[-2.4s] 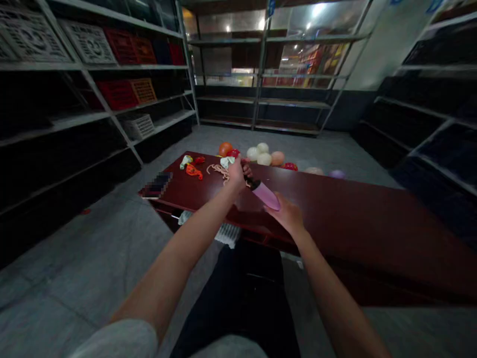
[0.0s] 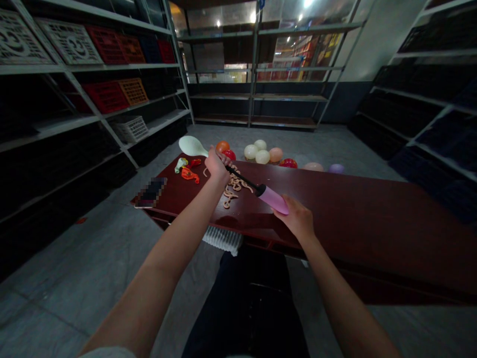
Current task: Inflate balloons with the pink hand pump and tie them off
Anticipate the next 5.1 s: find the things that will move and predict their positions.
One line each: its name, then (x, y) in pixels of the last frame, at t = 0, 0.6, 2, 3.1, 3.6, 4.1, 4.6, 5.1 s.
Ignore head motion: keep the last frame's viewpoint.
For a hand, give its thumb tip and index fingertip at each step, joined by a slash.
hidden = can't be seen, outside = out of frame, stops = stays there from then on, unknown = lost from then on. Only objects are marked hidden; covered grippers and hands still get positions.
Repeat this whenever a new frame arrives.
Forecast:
pink hand pump: (269, 197) (273, 193) (273, 195) (270, 195) (271, 193) (259, 202) (268, 196) (278, 194)
pale green balloon: (192, 146) (227, 153) (225, 157) (187, 143) (224, 156) (186, 172) (178, 156) (224, 164)
left hand: (211, 143)/(217, 158) (246, 154)/(252, 169) (245, 158)/(251, 170) (210, 140)/(214, 152) (246, 158)/(250, 169) (211, 168)/(212, 178) (199, 149)/(206, 162) (245, 159)/(253, 174)

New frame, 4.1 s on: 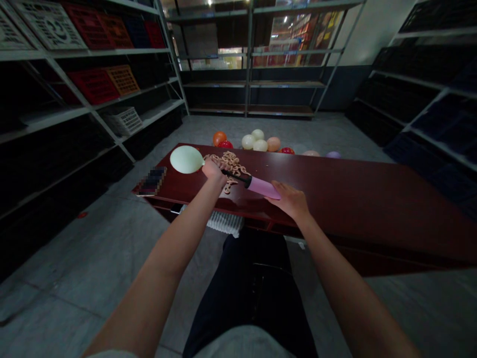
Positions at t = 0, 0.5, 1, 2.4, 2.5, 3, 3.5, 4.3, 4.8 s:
pink hand pump: (259, 186) (268, 179) (276, 177) (275, 176) (274, 177) (263, 185) (263, 183) (270, 177) (261, 186)
pale green balloon: (186, 159) (177, 143) (223, 149) (217, 139) (224, 146) (192, 158) (167, 143) (220, 138) (168, 148)
left hand: (211, 155)/(212, 164) (197, 135)/(205, 148) (244, 143)/(252, 158) (239, 135)/(246, 150) (245, 141)/(252, 156) (219, 154)/(221, 163) (196, 139)/(201, 151) (243, 139)/(249, 155) (192, 143)/(200, 157)
right hand: (268, 196)/(271, 183) (272, 190)/(278, 179) (278, 186)/(285, 176) (279, 186)/(284, 179) (279, 187)/(285, 180) (271, 192)/(275, 183) (270, 191)/(274, 184) (273, 186)/(279, 180) (268, 193)/(272, 186)

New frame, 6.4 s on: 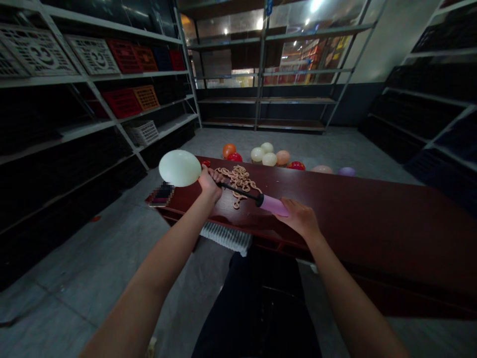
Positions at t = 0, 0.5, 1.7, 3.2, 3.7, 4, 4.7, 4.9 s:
pink hand pump: (269, 204) (279, 195) (269, 201) (269, 202) (287, 191) (288, 192) (271, 202) (269, 200)
pale green balloon: (180, 168) (205, 142) (177, 166) (173, 165) (212, 124) (241, 147) (180, 167) (171, 153)
left hand: (204, 164)/(210, 176) (225, 139)/(233, 157) (202, 163)/(209, 174) (200, 159)/(208, 172) (240, 129)/(248, 145) (266, 151)/(269, 165) (212, 163)/(214, 173) (205, 153)/(208, 166)
right hand: (276, 211)/(279, 202) (283, 205)/(288, 197) (277, 210)/(281, 200) (277, 211)/(281, 201) (286, 201)/(294, 195) (287, 200)/(295, 196) (276, 209)/(281, 202) (274, 210)/(279, 201)

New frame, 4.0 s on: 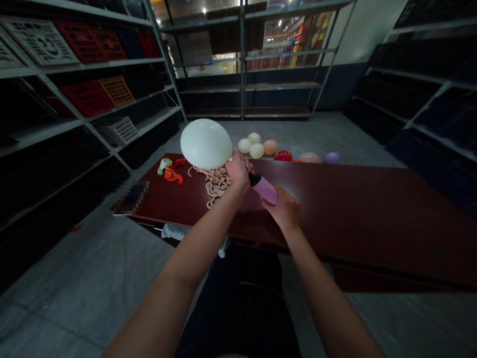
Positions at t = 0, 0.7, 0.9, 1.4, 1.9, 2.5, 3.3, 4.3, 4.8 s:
pink hand pump: (263, 188) (245, 200) (242, 199) (261, 188) (250, 192) (243, 198) (258, 189) stops
pale green balloon: (206, 143) (136, 171) (120, 157) (177, 122) (184, 158) (112, 155) (196, 136) (115, 122) (194, 149)
left hand: (236, 145)/(240, 161) (177, 163)/(178, 175) (165, 153)/(169, 168) (216, 132)/(224, 150) (216, 157)/(219, 171) (158, 149)/(168, 166) (228, 142)/(235, 163) (173, 119)/(186, 144) (226, 151)/(231, 166)
right hand: (264, 196)/(272, 191) (252, 207)/(259, 198) (251, 208)/(256, 197) (260, 197)/(270, 190) (253, 201)/(262, 194) (250, 206)/(257, 196) (256, 198)/(266, 191) (254, 201)/(263, 194) (256, 197)/(266, 194)

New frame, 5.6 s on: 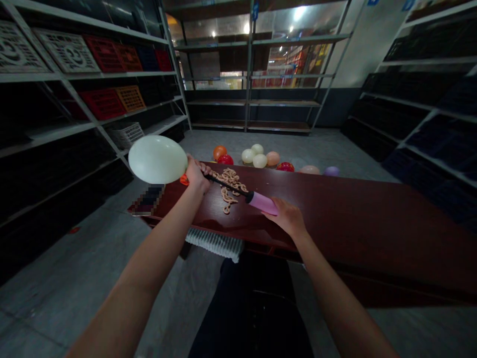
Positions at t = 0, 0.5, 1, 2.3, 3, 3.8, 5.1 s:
pink hand pump: (259, 201) (275, 193) (264, 198) (272, 193) (259, 203) (275, 194) (270, 194)
pale green balloon: (158, 159) (202, 122) (202, 165) (214, 154) (151, 169) (218, 144) (169, 133)
left hand: (186, 152)/(197, 168) (235, 134)/(240, 149) (230, 163)/(236, 177) (247, 155)/(252, 170) (191, 166)/(195, 178) (248, 148)/(255, 168) (212, 135)/(221, 154)
right hand: (264, 211)/(269, 202) (274, 202)/(282, 198) (267, 208)/(274, 201) (270, 203)/(279, 197) (263, 212)/(269, 203) (270, 203)/(279, 197) (269, 205)/(276, 197)

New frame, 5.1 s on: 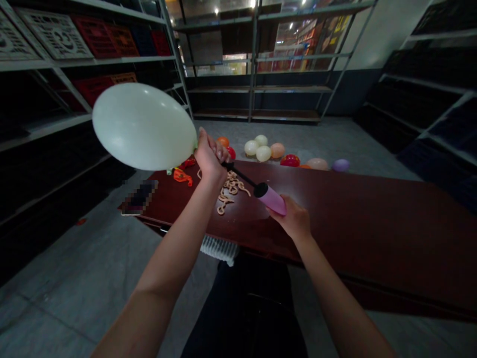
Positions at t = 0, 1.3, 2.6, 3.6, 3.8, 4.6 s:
pink hand pump: (269, 196) (256, 206) (255, 207) (275, 194) (268, 196) (256, 206)
pale green balloon: (145, 126) (111, 164) (145, 173) (210, 131) (197, 139) (114, 165)
left hand: (201, 128)/(211, 151) (169, 154)/(177, 173) (190, 166)/(196, 182) (248, 143)/(252, 163) (239, 151)/(242, 170) (173, 155)/(179, 173)
right hand: (269, 206)/(278, 197) (260, 214)/(267, 203) (261, 216)/(268, 205) (269, 204)/(278, 198) (266, 206)/(275, 200) (261, 213)/(268, 202)

